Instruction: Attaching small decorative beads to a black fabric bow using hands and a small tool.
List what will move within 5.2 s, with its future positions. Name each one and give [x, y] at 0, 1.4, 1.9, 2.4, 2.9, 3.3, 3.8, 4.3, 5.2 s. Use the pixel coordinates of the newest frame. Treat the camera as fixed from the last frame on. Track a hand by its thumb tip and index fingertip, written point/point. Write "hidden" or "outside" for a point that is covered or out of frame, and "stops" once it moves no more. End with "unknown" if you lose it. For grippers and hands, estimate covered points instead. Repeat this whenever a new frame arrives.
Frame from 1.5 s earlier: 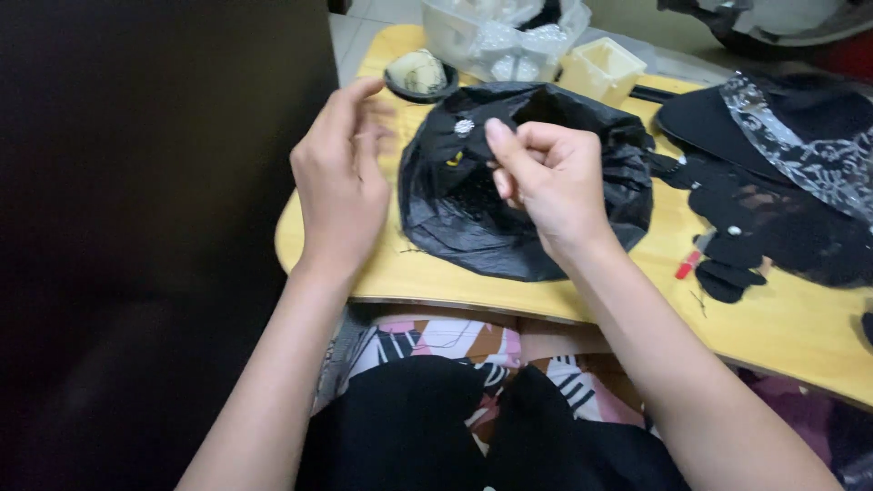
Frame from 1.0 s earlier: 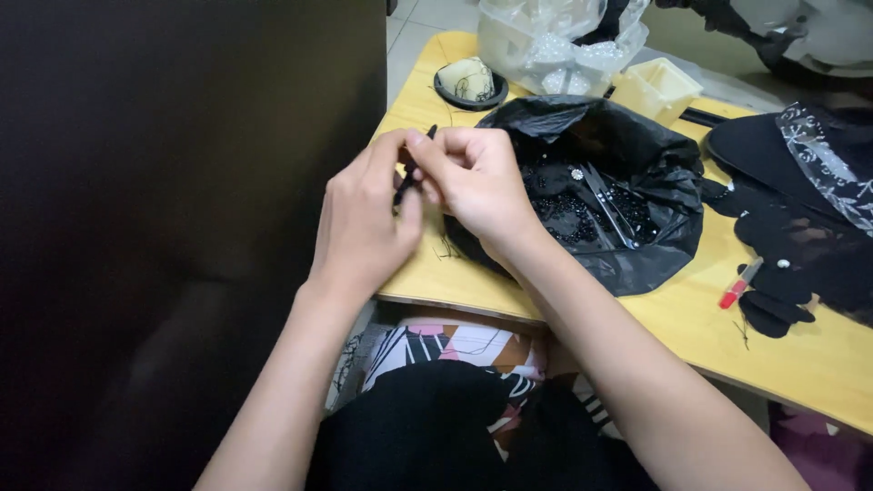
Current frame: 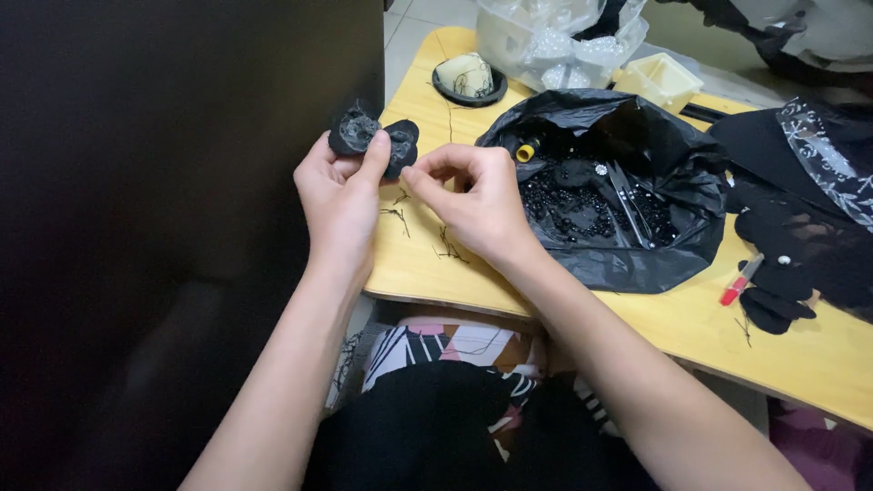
black fabric bow: [374, 142] [383, 143] [391, 152] [398, 152] [389, 151] stops
left hand: [385, 129]/[377, 135] [397, 135]/[386, 134] [403, 142]/[395, 139] [409, 148]/[404, 143] [406, 146]/[412, 140] [395, 145]/[406, 139] [393, 146]/[408, 138] [397, 153]/[413, 147] [391, 151]/[410, 146]
right hand: [413, 177]/[410, 180] [441, 158]/[432, 160] [434, 148]/[428, 157] [448, 154]/[434, 168] [444, 142]/[423, 163] [434, 148]/[422, 161] [438, 151]/[427, 167] [425, 172]/[411, 190] [418, 183]/[413, 197]

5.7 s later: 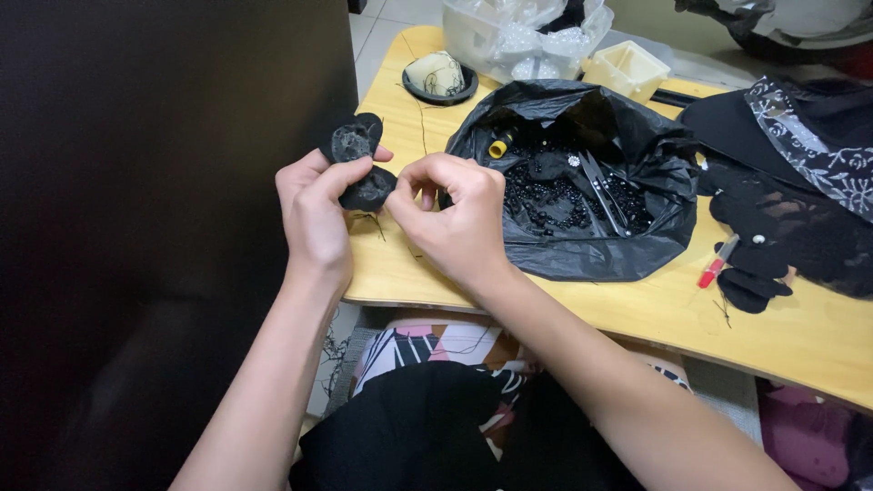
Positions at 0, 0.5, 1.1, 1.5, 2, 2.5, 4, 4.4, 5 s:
black fabric bow: [359, 162] [335, 154] [350, 153] [345, 153] [342, 153] [339, 154] [364, 169] [360, 170] [344, 167]
left hand: [364, 160]/[380, 153] [342, 150]/[363, 147] [373, 144]/[364, 139] [368, 143]/[358, 138] [365, 143]/[357, 136] [363, 141]/[354, 138] [386, 150]/[386, 165] [381, 152]/[379, 169] [367, 150]/[366, 163]
right hand: [400, 184]/[399, 198] [415, 177]/[411, 174] [410, 163]/[394, 172] [388, 173]/[385, 175] [388, 183]/[383, 176] [374, 182]/[386, 162] [400, 150]/[402, 159] [413, 148]/[406, 160] [416, 158]/[403, 167]

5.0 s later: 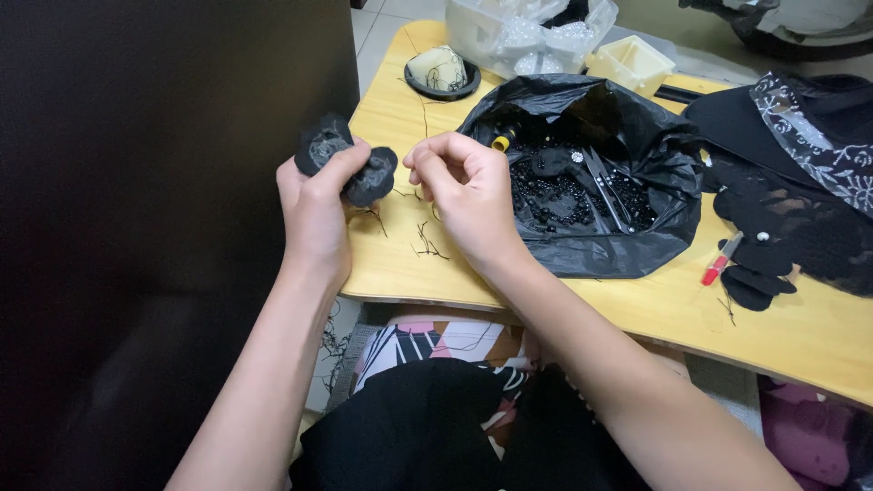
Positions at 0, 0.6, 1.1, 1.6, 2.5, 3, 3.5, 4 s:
black fabric bow: [346, 161] [347, 166] [345, 167] [347, 169] [350, 180] [376, 185] [372, 188] [372, 171]
left hand: [370, 144]/[368, 157] [370, 151]/[366, 162] [369, 155]/[353, 159] [368, 159]/[359, 164] [375, 163]/[372, 176] [398, 174]/[400, 193] [393, 177]/[397, 195] [389, 164]/[388, 179]
right hand: [419, 153]/[405, 162] [394, 156]/[389, 157] [406, 156]/[397, 161] [391, 167]/[386, 172] [409, 148]/[404, 153] [417, 142]/[412, 151] [396, 145]/[401, 155] [415, 136]/[410, 141]

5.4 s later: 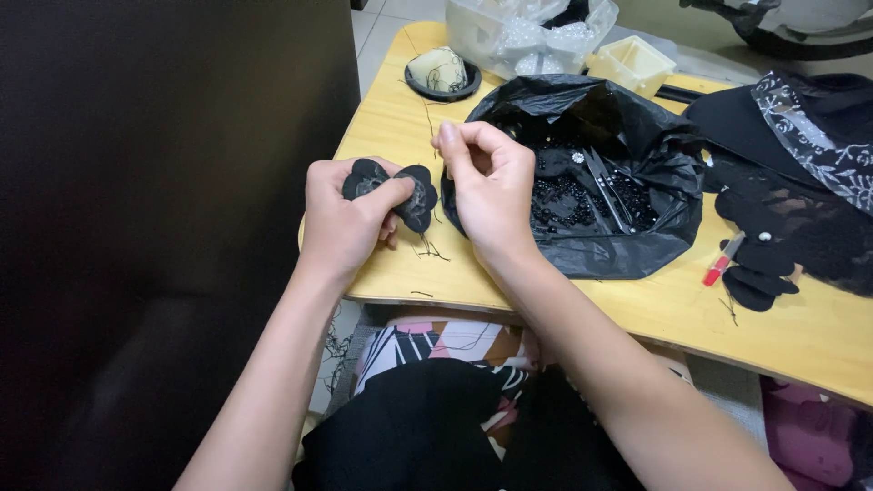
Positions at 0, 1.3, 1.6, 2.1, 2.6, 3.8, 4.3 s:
black fabric bow: [390, 191] [362, 192] [359, 191] [362, 189] [361, 197] [361, 180] [368, 175]
left hand: [412, 183]/[416, 187] [383, 179]/[382, 187] [381, 180]/[380, 190] [385, 181]/[383, 191] [384, 189]/[382, 197] [382, 176]/[381, 186] [379, 167]/[384, 165]
right hand: [444, 124]/[433, 137] [397, 172]/[391, 186] [398, 174]/[393, 191] [407, 173]/[396, 182] [394, 180]/[393, 187] [431, 163]/[422, 163] [424, 155]/[414, 172]

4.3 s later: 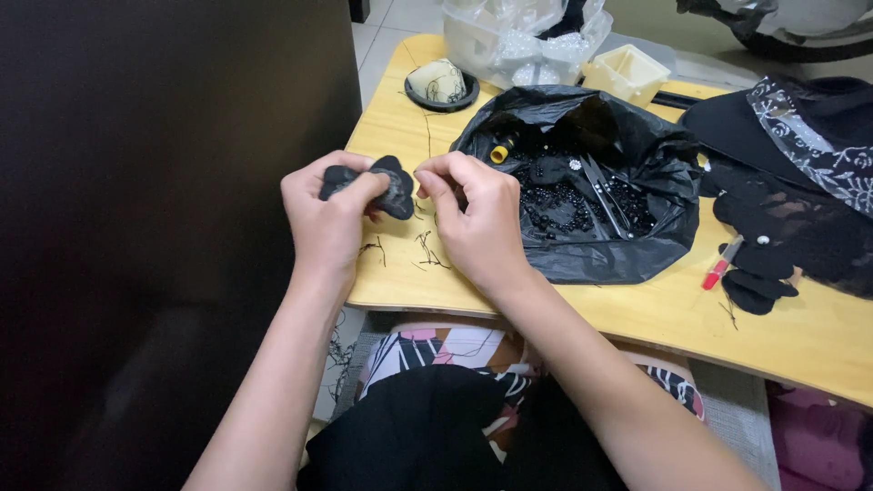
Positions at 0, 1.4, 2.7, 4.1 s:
black fabric bow: [370, 185] [392, 196] [372, 179] [380, 175]
left hand: [380, 178]/[384, 176] [415, 186]/[404, 180] [378, 161]/[370, 160] [392, 163]/[387, 160]
right hand: [423, 166]/[414, 182] [413, 171]/[417, 180] [435, 156]/[430, 179] [408, 170]/[427, 197]

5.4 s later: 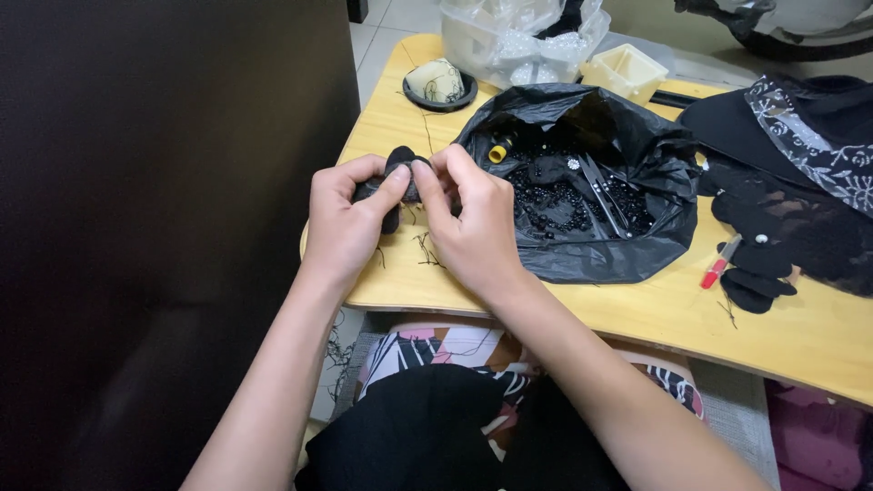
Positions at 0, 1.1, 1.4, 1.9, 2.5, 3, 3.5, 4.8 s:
black fabric bow: [391, 187] [375, 174] [376, 174] [384, 176] [385, 185] [399, 204] [421, 180] [427, 183]
left hand: [406, 168]/[412, 182] [380, 155]/[385, 159] [377, 155]/[381, 156] [392, 154]/[395, 156] [396, 152]/[396, 169] [379, 154]/[393, 170] [383, 150]/[385, 161] [354, 139]/[373, 177]
right hand: [417, 165]/[422, 187] [420, 169]/[423, 186] [429, 158]/[424, 181] [420, 166]/[420, 188] [425, 158]/[434, 152] [416, 162]/[421, 191] [451, 146]/[448, 175] [425, 168]/[437, 184]

